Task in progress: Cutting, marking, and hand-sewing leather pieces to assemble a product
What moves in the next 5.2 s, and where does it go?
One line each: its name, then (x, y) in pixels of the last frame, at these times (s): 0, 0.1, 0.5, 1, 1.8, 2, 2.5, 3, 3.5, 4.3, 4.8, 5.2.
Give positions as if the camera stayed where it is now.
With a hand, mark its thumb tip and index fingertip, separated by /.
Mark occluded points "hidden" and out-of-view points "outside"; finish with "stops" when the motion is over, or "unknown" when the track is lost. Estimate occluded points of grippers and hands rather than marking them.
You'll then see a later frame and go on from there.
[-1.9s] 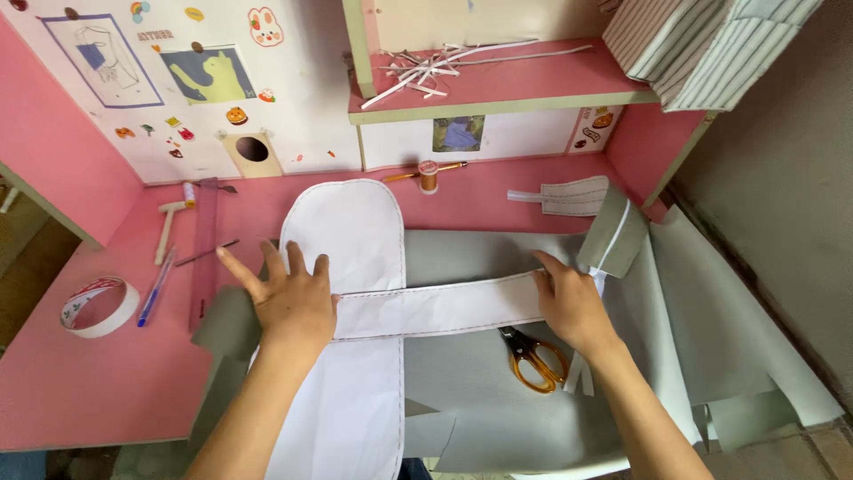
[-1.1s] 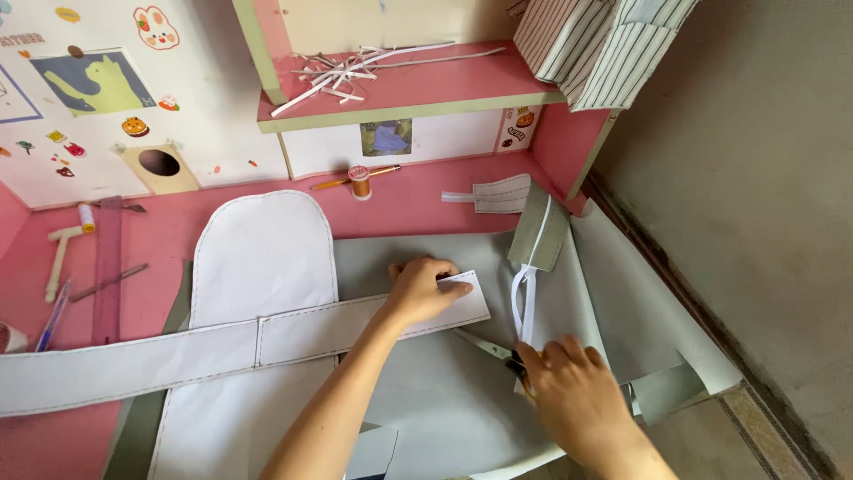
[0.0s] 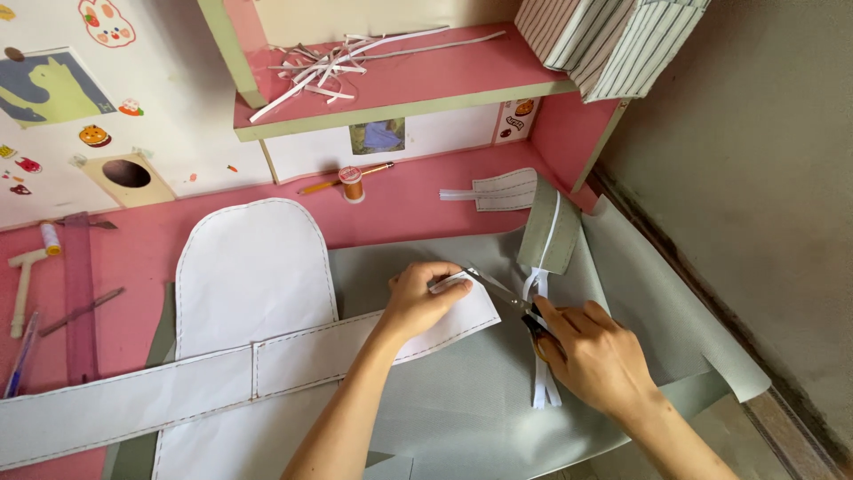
white leather panel with sewn cross strip: (255, 371) (254, 370) (256, 370) (257, 371) (259, 370) (259, 371) (259, 379) (258, 385) (244, 381) (239, 362) (253, 364) (255, 363)
orange-handled scissors: (525, 311) (523, 306) (526, 307) (525, 311) (535, 285) (528, 327) (504, 327) stops
left hand: (470, 283)/(464, 294) (470, 283)/(459, 294) (471, 285)/(467, 280) (471, 286)/(471, 283) (473, 296)/(474, 285) (475, 307)/(477, 293) (467, 332)/(469, 347) (448, 359)/(449, 352) (420, 307)/(421, 306) (416, 311)/(422, 312) (425, 351)/(441, 328) (432, 333)/(428, 299)
right hand: (541, 339)/(539, 300) (541, 338)/(538, 297) (545, 339)/(536, 297) (536, 344)/(532, 296) (547, 326)/(542, 287) (531, 343)/(527, 312) (490, 341)/(475, 329) (472, 368)/(465, 353) (402, 222)/(398, 199) (369, 161)/(368, 165) (487, 353)/(476, 330) (470, 374)/(456, 366)

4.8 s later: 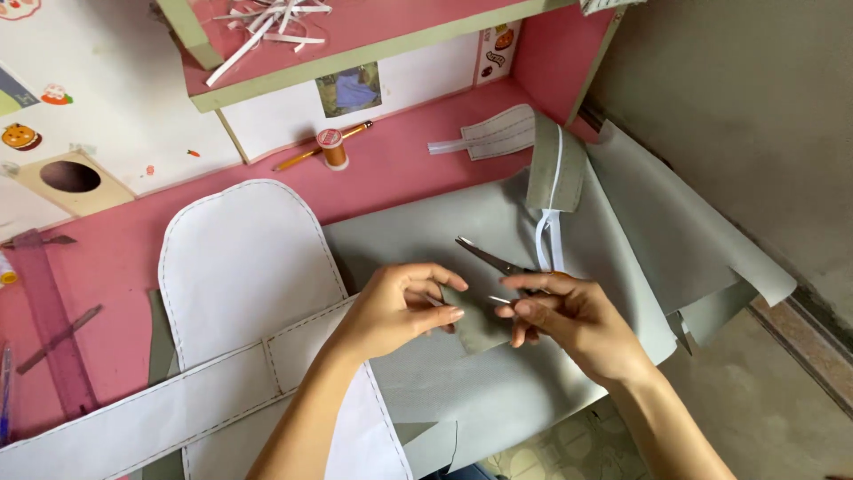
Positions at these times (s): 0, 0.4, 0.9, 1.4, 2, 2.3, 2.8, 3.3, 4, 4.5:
left hand: (455, 318)/(467, 291) (460, 298)/(449, 263) (460, 299)/(451, 273) (469, 310)/(490, 297) (481, 313)/(487, 301) (481, 310)/(485, 301) (481, 312)/(492, 293) (481, 312)/(494, 307) (483, 313)/(490, 294) (481, 314)/(487, 279)
right hand: (520, 309)/(504, 287) (505, 333)/(489, 328) (481, 344)/(473, 354) (535, 306)/(527, 313) (513, 330)/(505, 328) (507, 332)/(500, 333) (522, 329)/(513, 337) (512, 338)/(504, 341) (507, 334)/(492, 330) (519, 324)/(504, 323)

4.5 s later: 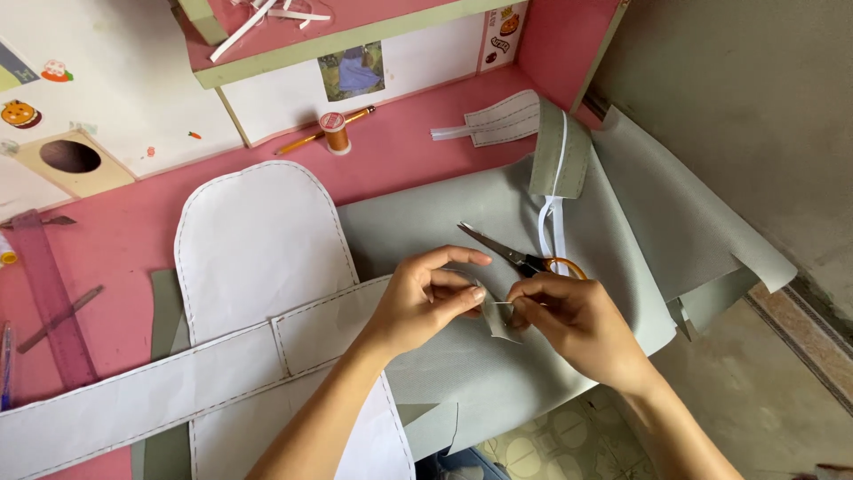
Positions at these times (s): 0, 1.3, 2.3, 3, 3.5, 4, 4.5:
leather zipper panel: (561, 143) (561, 143) (260, 136) (211, 165) (221, 158) (196, 160) (192, 158)
left hand: (482, 296)/(488, 262) (472, 281)/(484, 257) (174, 286)/(172, 186) (96, 219)/(94, 228) (133, 216)/(146, 215) (91, 233)/(106, 214) (85, 241)/(89, 217)
right hand: (520, 306)/(505, 305) (483, 199)/(485, 194) (260, 159)/(104, 69) (304, 173)/(320, 165) (287, 170)/(301, 168) (248, 150)/(295, 180) (267, 163)/(294, 191)

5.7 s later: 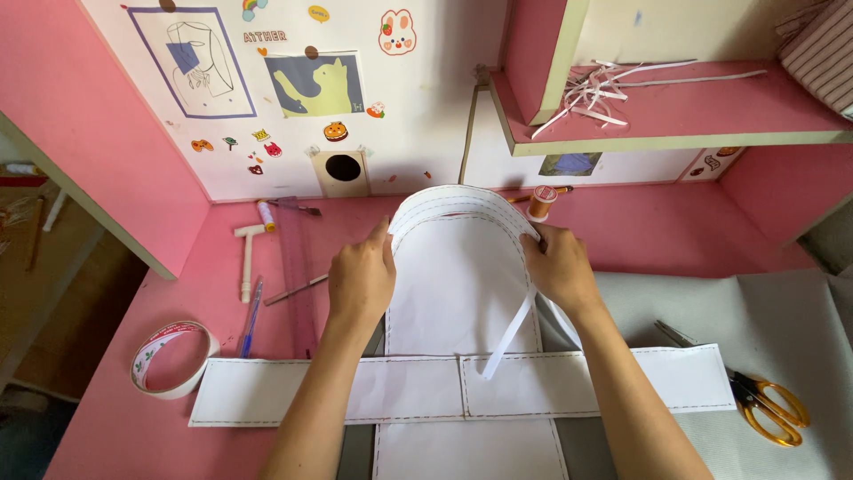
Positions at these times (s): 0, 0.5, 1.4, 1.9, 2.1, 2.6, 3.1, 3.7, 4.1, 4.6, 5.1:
leather zipper panel: (461, 201) (457, 210) (460, 218) stops
left hand: (383, 240)/(385, 226) (385, 244)/(386, 230) (385, 247)/(389, 239) (381, 252)/(380, 234) (381, 253)/(385, 240) (382, 251)/(385, 238) (384, 249)/(382, 226) (397, 252)/(387, 239) (277, 329)/(250, 281) (282, 414)/(223, 393) (370, 358)/(360, 318)
right hand: (529, 241)/(527, 236) (525, 245)/(521, 251) (531, 244)/(528, 240) (529, 245)/(527, 243) (525, 246)/(528, 247) (533, 249)/(537, 260) (528, 249)/(535, 245) (524, 268)/(533, 241) (523, 270)/(530, 259) (520, 271)/(526, 260) (524, 273)/(523, 252)

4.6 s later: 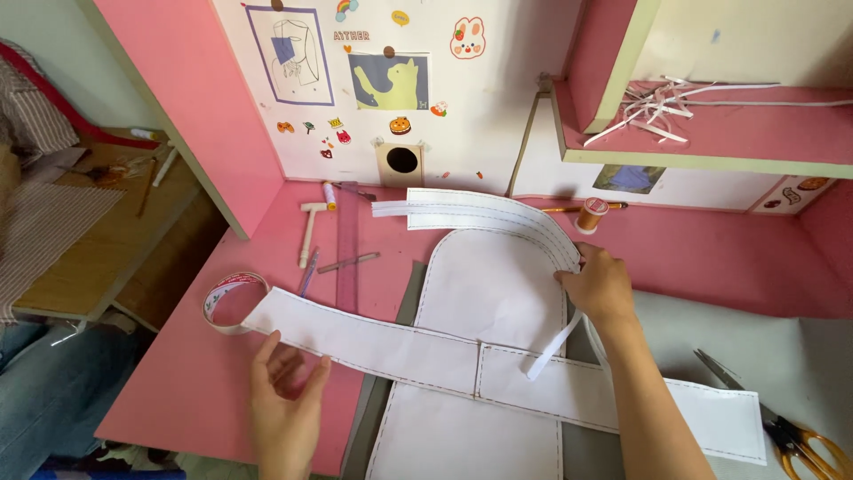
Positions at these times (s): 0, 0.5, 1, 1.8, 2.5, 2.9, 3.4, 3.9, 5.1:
left hand: (322, 361)/(277, 334) (404, 325)/(400, 289) (416, 266)/(411, 297) (426, 270)/(408, 258) (434, 288)/(400, 274) (405, 323)/(392, 370) (414, 285)/(415, 312) (426, 274)/(413, 287) (423, 264)/(403, 246)

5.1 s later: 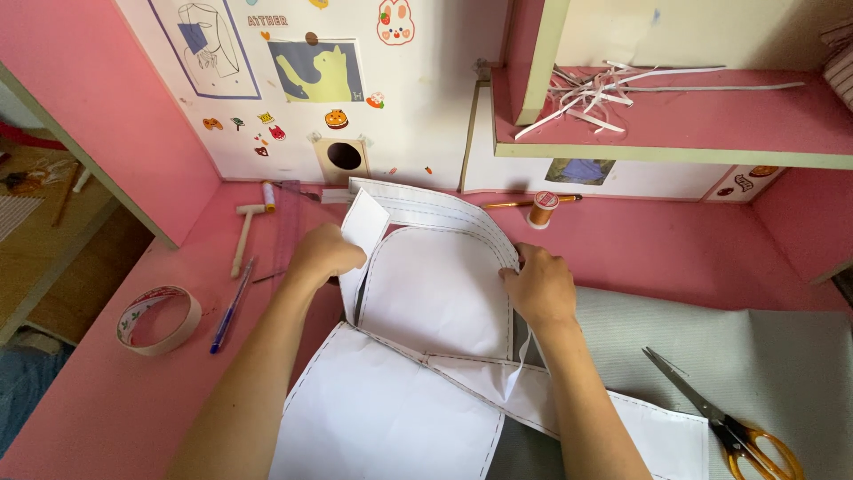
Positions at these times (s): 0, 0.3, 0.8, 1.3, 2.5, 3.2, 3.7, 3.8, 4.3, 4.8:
white leather panel with sewn cross strip: (426, 360) (424, 363) (418, 375) (406, 367) (371, 406) (392, 403) (373, 397) (372, 397) (374, 410) (424, 418)
orange pencil: (533, 201) (533, 201) (533, 201) (527, 200) (353, 319) (349, 314) (231, 233) (242, 312) (306, 363) (344, 377)
left hand: (361, 269)/(342, 249) (358, 266)/(332, 251) (367, 267)/(341, 261) (342, 265)/(337, 267) (296, 330)/(278, 327) (286, 355)/(276, 346) (210, 333)/(200, 327) (204, 337)/(195, 336) (219, 352)/(214, 354) (230, 378)/(214, 380)
right hand: (506, 272)/(516, 250) (505, 272)/(516, 252) (490, 271)/(509, 252) (518, 202)/(512, 208) (292, 321)/(296, 298) (305, 285)/(293, 270) (227, 276)/(229, 245) (215, 292)/(230, 285) (281, 330)/(295, 345) (311, 348)/(323, 367)

